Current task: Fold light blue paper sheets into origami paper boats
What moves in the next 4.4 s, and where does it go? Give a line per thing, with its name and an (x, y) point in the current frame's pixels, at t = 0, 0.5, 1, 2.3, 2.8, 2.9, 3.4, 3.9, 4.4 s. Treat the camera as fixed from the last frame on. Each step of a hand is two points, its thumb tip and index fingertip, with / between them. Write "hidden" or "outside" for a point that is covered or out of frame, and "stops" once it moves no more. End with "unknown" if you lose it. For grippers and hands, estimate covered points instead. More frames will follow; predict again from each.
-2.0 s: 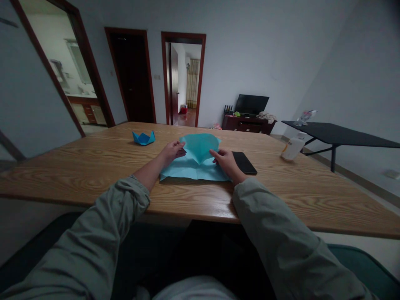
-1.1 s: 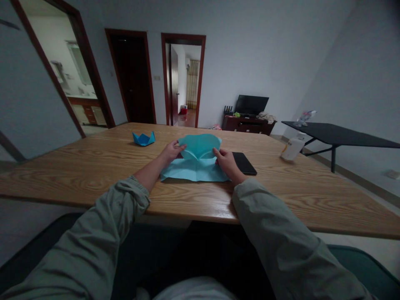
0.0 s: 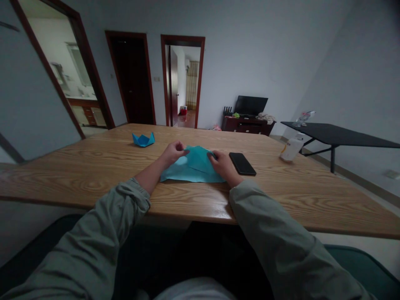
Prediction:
light blue origami paper: (199, 157) (198, 156) (198, 159) (204, 157) (200, 152) (200, 152) (203, 151) (195, 148) (202, 150)
left hand: (190, 152)/(182, 150) (188, 144)/(181, 145) (192, 154)/(186, 147) (193, 167)/(194, 153) (193, 157)/(189, 150) (193, 154)/(187, 148) (190, 153)/(186, 148) (184, 142)/(177, 142) (189, 146)/(182, 147)

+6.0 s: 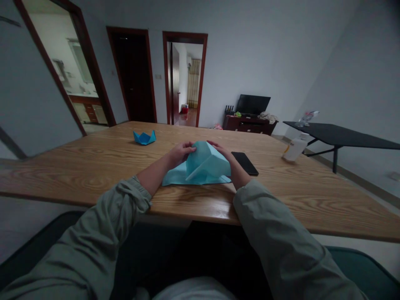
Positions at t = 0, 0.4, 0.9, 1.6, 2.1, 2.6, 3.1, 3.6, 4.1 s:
light blue origami paper: (206, 162) (194, 151) (200, 150) (192, 142) (197, 140) (196, 143) (192, 141) (193, 144) (192, 146)
left hand: (197, 149)/(195, 148) (184, 135)/(182, 137) (188, 137)/(191, 142) (185, 134)/(184, 135) (185, 137)/(183, 139) (187, 139)/(184, 136) (182, 137)/(180, 135) (185, 143)/(182, 142) (180, 137)/(177, 140)
right hand: (215, 142)/(207, 144) (210, 153)/(210, 153) (215, 147)/(217, 147) (207, 144)/(198, 143) (203, 149)/(205, 149) (207, 152)/(210, 141) (201, 160)/(202, 144) (199, 159)/(203, 148) (196, 162)/(203, 153)

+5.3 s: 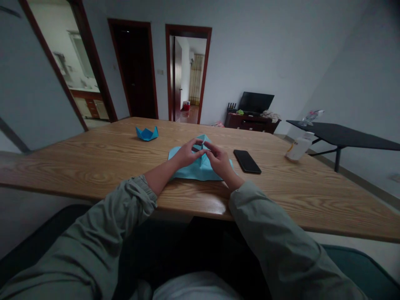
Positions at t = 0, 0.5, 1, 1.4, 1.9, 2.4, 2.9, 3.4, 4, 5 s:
light blue origami paper: (201, 145) (203, 147) (203, 151) (208, 148) (211, 142) (211, 142) (215, 145) (218, 157) (212, 144) (220, 149)
left hand: (205, 151)/(205, 144) (191, 141)/(192, 136) (193, 143)/(194, 137) (195, 145)/(197, 135) (203, 157)/(203, 134) (205, 151)/(202, 135) (202, 153)/(204, 144) (201, 160)/(202, 154) (199, 150)/(199, 152) (205, 153)/(205, 152)
right hand: (206, 151)/(202, 143) (219, 143)/(224, 135) (214, 147)/(211, 150) (217, 143)/(211, 146) (223, 139)/(213, 139) (221, 142)/(207, 144) (208, 153)/(203, 144) (206, 159)/(202, 159) (205, 160)/(204, 163) (208, 153)/(210, 149)

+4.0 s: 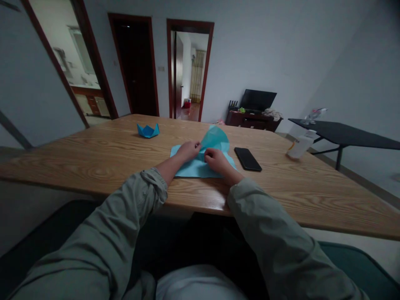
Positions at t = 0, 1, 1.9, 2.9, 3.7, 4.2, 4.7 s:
light blue origami paper: (214, 142) (221, 146) (214, 147) (219, 149) (216, 151) (212, 154) (208, 156)
left hand: (201, 147)/(200, 150) (207, 150)/(206, 149) (202, 149)/(205, 151) (207, 150)/(202, 155) (205, 150)/(205, 152) (208, 154)/(202, 153) (202, 162)/(198, 159)
right hand: (207, 157)/(205, 160) (209, 151)/(212, 146) (204, 154)/(207, 148) (203, 155)/(205, 147) (204, 154)/(204, 149) (202, 163)/(207, 161) (200, 167)/(203, 165)

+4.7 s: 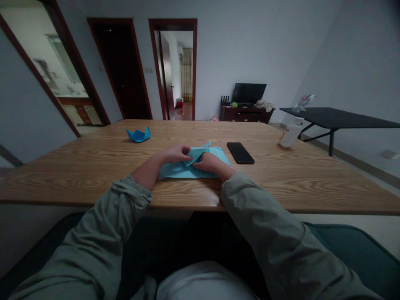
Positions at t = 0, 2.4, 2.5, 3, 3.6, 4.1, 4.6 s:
light blue origami paper: (200, 154) (197, 139) (193, 133) (191, 137) (192, 135) (189, 136) (192, 142)
left hand: (193, 161)/(189, 158) (183, 134)/(186, 134) (178, 130)/(180, 131) (187, 133)/(186, 133) (188, 133)/(185, 133) (184, 129)/(185, 129) (192, 140)/(198, 136)

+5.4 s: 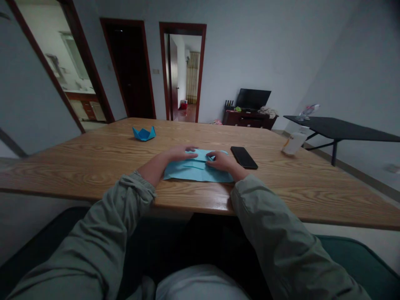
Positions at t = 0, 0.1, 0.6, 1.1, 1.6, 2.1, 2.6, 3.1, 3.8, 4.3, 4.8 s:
light blue origami paper: (198, 158) (196, 157) (197, 159) (196, 160) (196, 161) (198, 154) (197, 147) (199, 137) (197, 123) (202, 156) (199, 170)
left hand: (195, 161)/(198, 151) (190, 158)/(191, 149) (188, 164)/(189, 157) (189, 165)/(185, 157) (188, 166)/(188, 158) (188, 151)/(187, 150) (185, 142)/(179, 143) (179, 142)/(178, 141) (169, 123)/(164, 130) (177, 156)/(170, 157) (179, 150)/(174, 141)
right hand: (207, 164)/(205, 157) (208, 163)/(206, 156) (208, 162)/(204, 152) (204, 162)/(206, 155) (202, 165)/(206, 162) (208, 155)/(214, 155) (215, 151)/(217, 152) (224, 149)/(221, 146) (227, 137)/(227, 139) (231, 143)/(229, 144) (221, 153)/(221, 154)

